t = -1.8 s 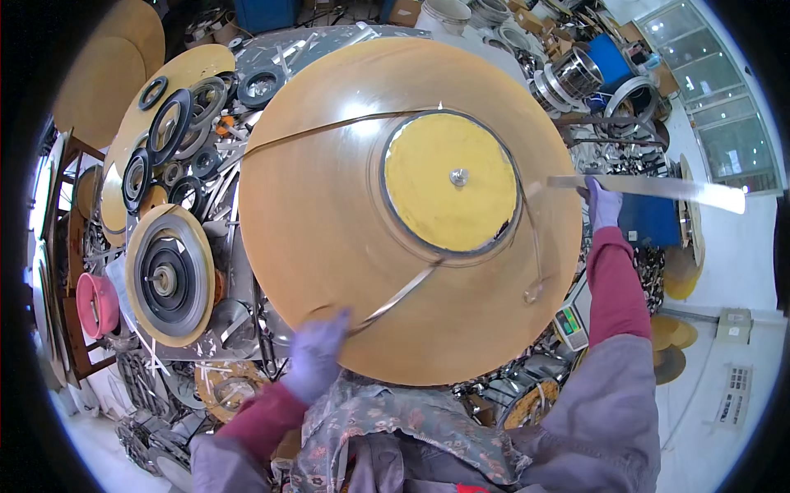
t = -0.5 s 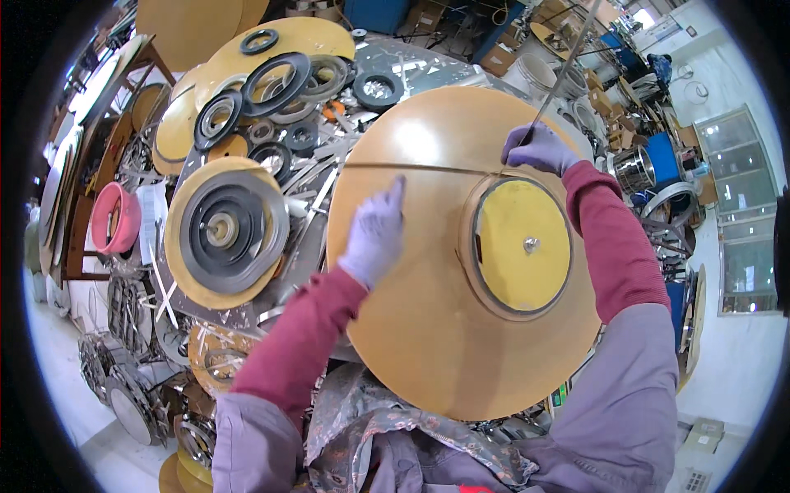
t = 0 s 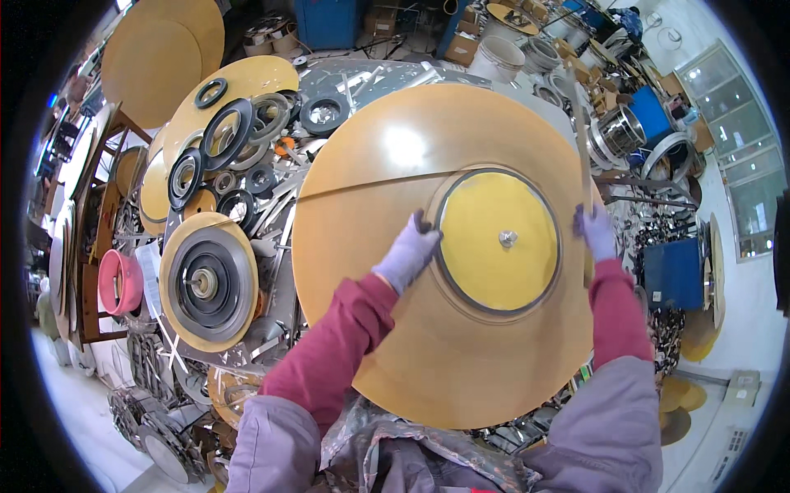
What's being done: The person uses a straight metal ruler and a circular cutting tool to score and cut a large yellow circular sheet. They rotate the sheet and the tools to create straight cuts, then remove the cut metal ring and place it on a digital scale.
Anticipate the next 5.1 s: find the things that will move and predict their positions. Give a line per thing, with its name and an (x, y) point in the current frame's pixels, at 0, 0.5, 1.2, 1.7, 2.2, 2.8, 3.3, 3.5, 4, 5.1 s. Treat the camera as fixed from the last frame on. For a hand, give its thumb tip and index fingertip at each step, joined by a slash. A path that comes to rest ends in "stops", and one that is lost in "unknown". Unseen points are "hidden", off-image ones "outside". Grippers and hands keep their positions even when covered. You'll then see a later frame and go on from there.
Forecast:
long flat metal ruler: (585, 179) (550, 244) (589, 176) (665, 227) (681, 270) (671, 249) (693, 274) (671, 246) (565, 217) (641, 159)
large tan turntable disc with yellow center: (475, 244) (482, 253) (477, 254) (478, 250) (483, 254) (480, 253) (489, 252) (489, 252) (470, 254) (463, 248)
long thin metal strip: (383, 181) (383, 181) (396, 177) (392, 172) (398, 177) (398, 175) (426, 181) (412, 180) (374, 189) (386, 176)
left hand: (439, 232)/(422, 214) (418, 273)/(417, 238) (410, 291)/(398, 257) (468, 250)/(439, 211) (431, 317)/(423, 278) (492, 245)/(518, 223) (531, 424)/(560, 414) (474, 364)/(497, 334) (339, 338)/(320, 316) (366, 374)/(358, 359)
right hand: (583, 212)/(578, 205) (547, 304)/(556, 288) (517, 183)/(508, 174) (614, 229)/(613, 233) (641, 242)/(635, 240) (622, 240)/(619, 238) (643, 285)/(644, 284) (618, 236)/(616, 232) (478, 298)/(470, 288) (597, 176)/(596, 172)

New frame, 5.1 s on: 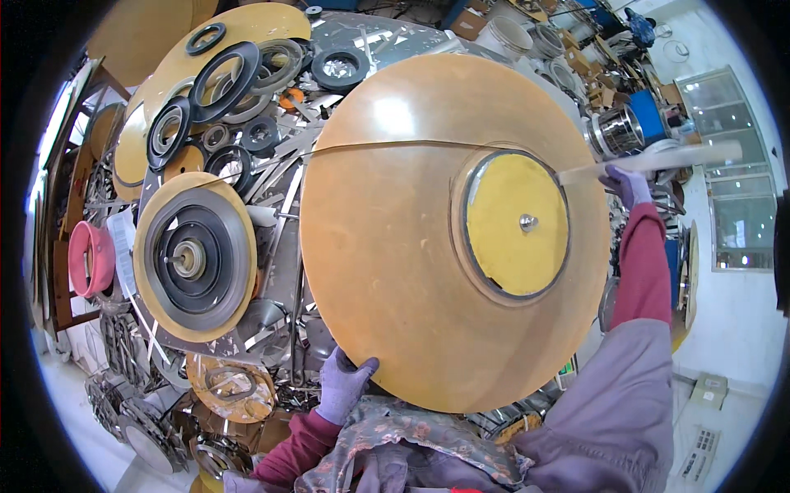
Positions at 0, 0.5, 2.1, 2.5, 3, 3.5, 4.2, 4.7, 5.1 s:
long flat metal ruler: (652, 161) (650, 279) (648, 314) (624, 224) (604, 105) (664, 284) (606, 103) (664, 268) (637, 303)
long thin metal strip: (401, 143) (400, 149) (418, 137) (403, 143) (399, 126) (409, 138) (395, 140) (403, 152) (401, 147)
left hand: (375, 361)/(364, 344) (350, 331)/(340, 319) (427, 264)/(430, 235) (397, 267)/(395, 232) (402, 284)/(396, 249) (403, 287)/(399, 251) (402, 287)/(395, 252) (409, 297)/(406, 263) (389, 246)/(393, 209)
right hand: (608, 170)/(606, 165) (617, 282)/(614, 277) (610, 295)/(609, 287) (531, 282)/(527, 272) (565, 108)/(563, 102) (622, 265)/(624, 257) (548, 114)/(542, 106) (619, 243)/(620, 236) (614, 307)/(618, 293)

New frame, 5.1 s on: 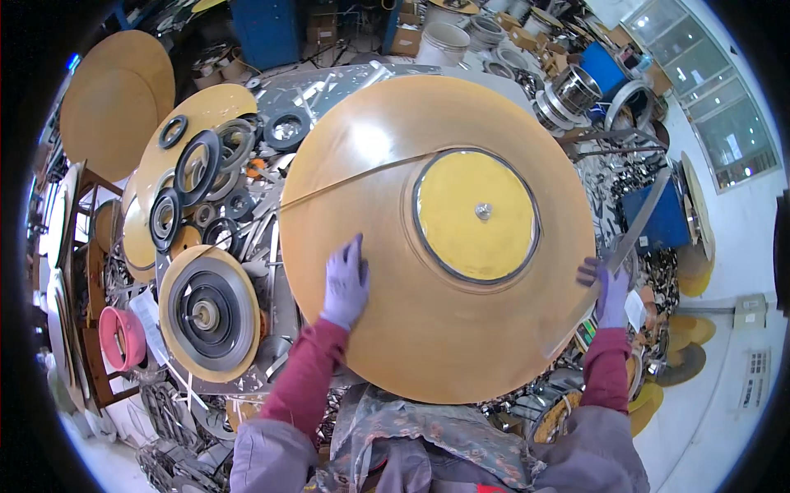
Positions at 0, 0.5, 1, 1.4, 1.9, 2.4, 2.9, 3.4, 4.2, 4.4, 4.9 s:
long flat metal ruler: (621, 253) (455, 201) (292, 345) (287, 358) (287, 368) (285, 368) (283, 370) (285, 369) (216, 386) (203, 426) (225, 372)
small silver metal coil: (277, 361) (277, 361) (277, 361) (277, 361) (277, 361) (277, 361) (277, 361) (281, 356) (258, 481) outside (290, 474)
left hand: (362, 266)/(355, 234) (413, 246)/(398, 219) (324, 425)/(309, 408) (297, 418)/(282, 404) (301, 408)/(286, 396) (281, 401)/(269, 387) (295, 361)/(258, 352) (295, 358)/(262, 359) (254, 471)/(235, 447) (258, 479)/(239, 453) (287, 468)/(274, 453)
right hand: (597, 263)/(600, 248) (474, 258)/(485, 234) (371, 370)/(354, 351) (369, 378)/(349, 361) (364, 387)/(347, 369) (363, 388)/(345, 368) (360, 392)/(343, 374) (361, 392)/(344, 374) (313, 416)/(290, 391) (275, 430)/(270, 414) (302, 425)/(297, 406)

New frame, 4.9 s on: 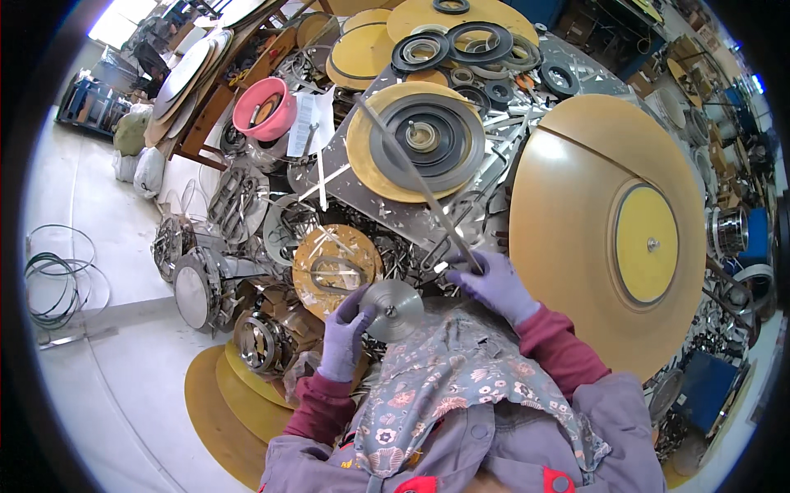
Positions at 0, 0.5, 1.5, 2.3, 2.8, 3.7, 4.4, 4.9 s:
long flat metal ruler: (420, 182) (503, 214) (577, 257) (608, 263) (605, 259) (597, 244) (617, 211) (441, 89)
small silver metal coil: (391, 311) (488, 303) (533, 304) (583, 257) (579, 257) (580, 238) (607, 174) (623, 175)
thin metal rod: hidden hidden hidden (512, 277) (356, 269) (512, 270) (552, 219) (550, 259)
left hand: (376, 307)/(369, 288) (393, 266)/(390, 247) (306, 338)/(317, 339) (439, 323)/(453, 298) (357, 322)/(362, 326) (461, 313)/(466, 290) (510, 261)/(508, 256) (520, 288)/(515, 280)
right hand: (449, 277)/(451, 261) (510, 309)/(512, 301) (552, 308)/(560, 314) (585, 271)/(588, 277) (580, 271)/(584, 278) (578, 254)/(581, 250) (611, 263)/(626, 246) (462, 85)/(454, 75)

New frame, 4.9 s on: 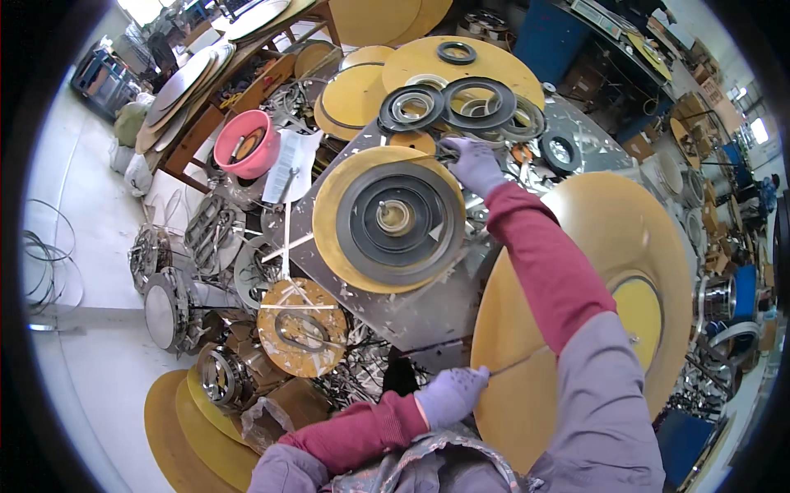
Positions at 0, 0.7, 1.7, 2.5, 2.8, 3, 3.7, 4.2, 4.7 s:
long flat metal ruler: (426, 158) (664, 256) (568, 408) (627, 310) stops
small silver metal coil: (576, 294) (583, 300) (564, 307) (578, 304) (579, 310) (577, 311) (576, 306) (575, 307) (575, 317)
thin metal rod: (516, 362) (537, 330) (511, 322) (531, 322) (530, 329) (528, 329) (528, 326) (526, 327) (524, 336)
left hand: (480, 389)/(476, 380) (485, 366)/(482, 359) (453, 348)/(447, 341) (476, 351)/(472, 345) (472, 357)/(469, 350) (473, 358)/(470, 352) (472, 355)/(469, 349) (471, 356)/(468, 350) (469, 362)/(464, 356)
right hand: (450, 156)/(443, 143) (667, 295)/(669, 289) (551, 461)/(553, 443) (611, 346)/(619, 340) stops

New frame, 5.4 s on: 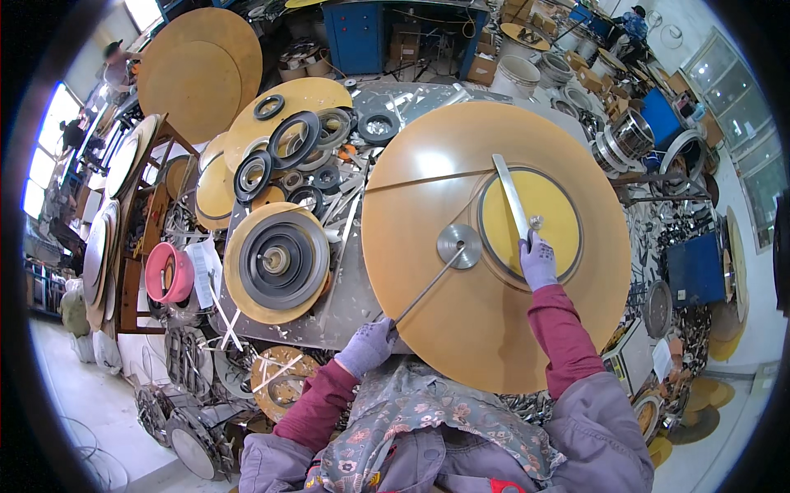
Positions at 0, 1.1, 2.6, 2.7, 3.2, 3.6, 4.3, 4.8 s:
long flat metal ruler: (513, 205) (515, 205) (515, 205) (515, 205) (514, 205) (510, 204) (492, 182) (302, 200)
small silver metal coil: (459, 245) (460, 248) (467, 258) (467, 259) (464, 254) (465, 255) (461, 249) hidden
thin metal rod: (428, 287) (430, 290) (436, 301) (436, 301) (433, 297) (434, 296) (437, 296) (437, 326)
left hand: (394, 334)/(392, 329) (395, 338)/(394, 333) (397, 351)/(398, 339) (398, 351)/(399, 340) (397, 345)/(398, 336) (396, 344)/(397, 336) (406, 346)/(404, 340) (418, 356)/(418, 349)
right hand: (523, 243)/(532, 233) (524, 241)/(532, 235) (524, 242)/(534, 235) (524, 241)/(535, 234) (524, 240)/(533, 235) (521, 239)/(530, 236) (508, 224)/(513, 211) (329, 219)/(329, 209)

